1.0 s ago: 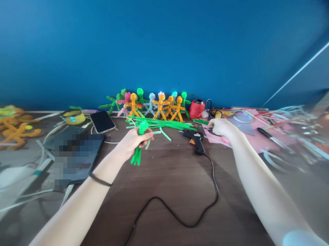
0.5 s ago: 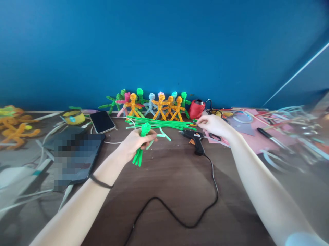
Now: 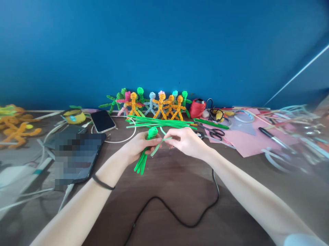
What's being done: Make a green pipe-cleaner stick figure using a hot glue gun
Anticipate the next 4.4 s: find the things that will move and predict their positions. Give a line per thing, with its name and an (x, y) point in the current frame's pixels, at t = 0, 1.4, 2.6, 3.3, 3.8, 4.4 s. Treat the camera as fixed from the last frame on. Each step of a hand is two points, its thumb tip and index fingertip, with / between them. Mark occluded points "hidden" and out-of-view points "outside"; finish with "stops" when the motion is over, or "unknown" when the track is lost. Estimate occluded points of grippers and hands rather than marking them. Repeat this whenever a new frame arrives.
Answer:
green pipe-cleaner figure body: (147, 148) (146, 152) (149, 151) (145, 147) (144, 147) (144, 139)
bent pale green strip: (160, 143) (162, 145) (163, 143) (159, 137) (159, 137) (164, 136)
left hand: (165, 141)/(161, 143) (165, 146)/(161, 150) (165, 144)/(163, 145) (161, 140)/(159, 141) (159, 139)/(158, 137) (153, 132)/(152, 130)
right hand: (165, 141)/(165, 145) (166, 146)/(166, 150) (165, 142)/(166, 147) (166, 144)/(167, 149) (163, 146)/(168, 150) (190, 137)/(203, 146)

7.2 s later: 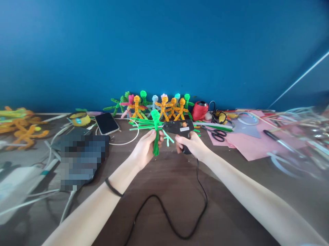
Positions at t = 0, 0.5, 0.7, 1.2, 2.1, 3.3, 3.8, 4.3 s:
black hot glue gun: (180, 131) (181, 132) (181, 131) (181, 131) (181, 131) (196, 139) stops
right hand: (175, 138)/(183, 147) (175, 139)/(182, 147) (176, 140)/(183, 147) (175, 140)/(184, 149) (174, 138)/(184, 148) (187, 138)/(203, 150) (170, 141)/(176, 145) (171, 145)/(170, 144)

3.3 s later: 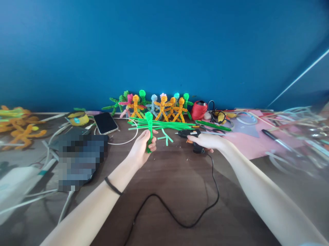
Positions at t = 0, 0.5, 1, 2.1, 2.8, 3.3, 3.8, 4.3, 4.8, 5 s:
green pipe-cleaner figure body: (150, 132) (151, 132) (153, 135) (164, 142) (164, 142) (165, 142) (165, 142) (165, 142) (165, 139) (164, 139)
left hand: (152, 131)/(156, 134) (154, 133)/(157, 133) (156, 136)/(159, 136) (167, 144)/(171, 141) (167, 140)/(172, 140) (167, 141)/(171, 141) (167, 141)/(172, 141) (167, 141)/(170, 144) (168, 140)/(168, 147) (167, 140)/(168, 148)
right hand: (186, 138)/(201, 149) (169, 140)/(174, 144) (170, 144)/(169, 144) (169, 147)/(172, 156) (170, 146)/(172, 153) (170, 147)/(172, 152) (169, 147)/(173, 152) (169, 147)/(171, 152) (168, 148)/(171, 154) (167, 148)/(170, 155)

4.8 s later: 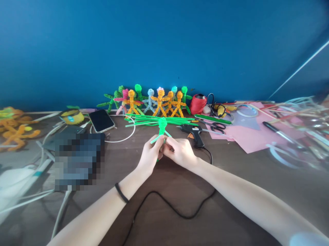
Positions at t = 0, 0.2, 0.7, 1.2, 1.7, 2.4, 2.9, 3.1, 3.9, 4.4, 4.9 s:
left hand: (165, 136)/(166, 143) (164, 136)/(165, 144) (164, 135)/(162, 146) (164, 135)/(160, 147) (165, 136)/(160, 148) (163, 136)/(163, 149) (162, 138)/(162, 150) (162, 137)/(161, 153) (162, 138)/(161, 148) (162, 140)/(162, 148) (161, 138)/(160, 152)

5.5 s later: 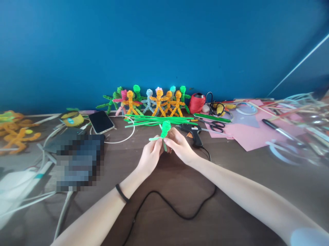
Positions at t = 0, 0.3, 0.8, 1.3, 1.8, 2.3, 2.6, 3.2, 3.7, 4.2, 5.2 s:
left hand: (161, 138)/(163, 152) (163, 138)/(165, 153) (163, 138)/(161, 144) (161, 136)/(159, 143) (162, 135)/(160, 143) (163, 135)/(162, 141) (166, 136)/(161, 142) (163, 136)/(159, 144) (163, 136)/(159, 144) (164, 136)/(161, 143) (165, 134)/(161, 142)

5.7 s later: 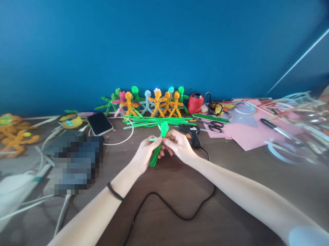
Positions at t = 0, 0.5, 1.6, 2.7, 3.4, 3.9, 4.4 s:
green pipe-cleaner figure body: (159, 143) (158, 144) (152, 141) (152, 139) (155, 140) (162, 141) (163, 142)
bent pale green strip: (158, 139) (160, 139) (151, 136) (149, 135) (152, 135) (159, 137) (160, 138)
single green pipe cleaner: hidden hidden (162, 120) (166, 97) (175, 134) (176, 129) (177, 129)
left hand: (164, 138)/(161, 143) (160, 137)/(157, 143) (152, 136)/(147, 137) (150, 136)/(146, 136) (152, 134)/(150, 135) (158, 137)/(156, 137) (162, 140)/(160, 141)
right hand: (161, 140)/(166, 141) (163, 139)/(162, 139) (165, 121)/(163, 121) (170, 98)/(164, 97) (175, 134)/(173, 136) (173, 129)/(176, 132) (173, 128)/(177, 131)

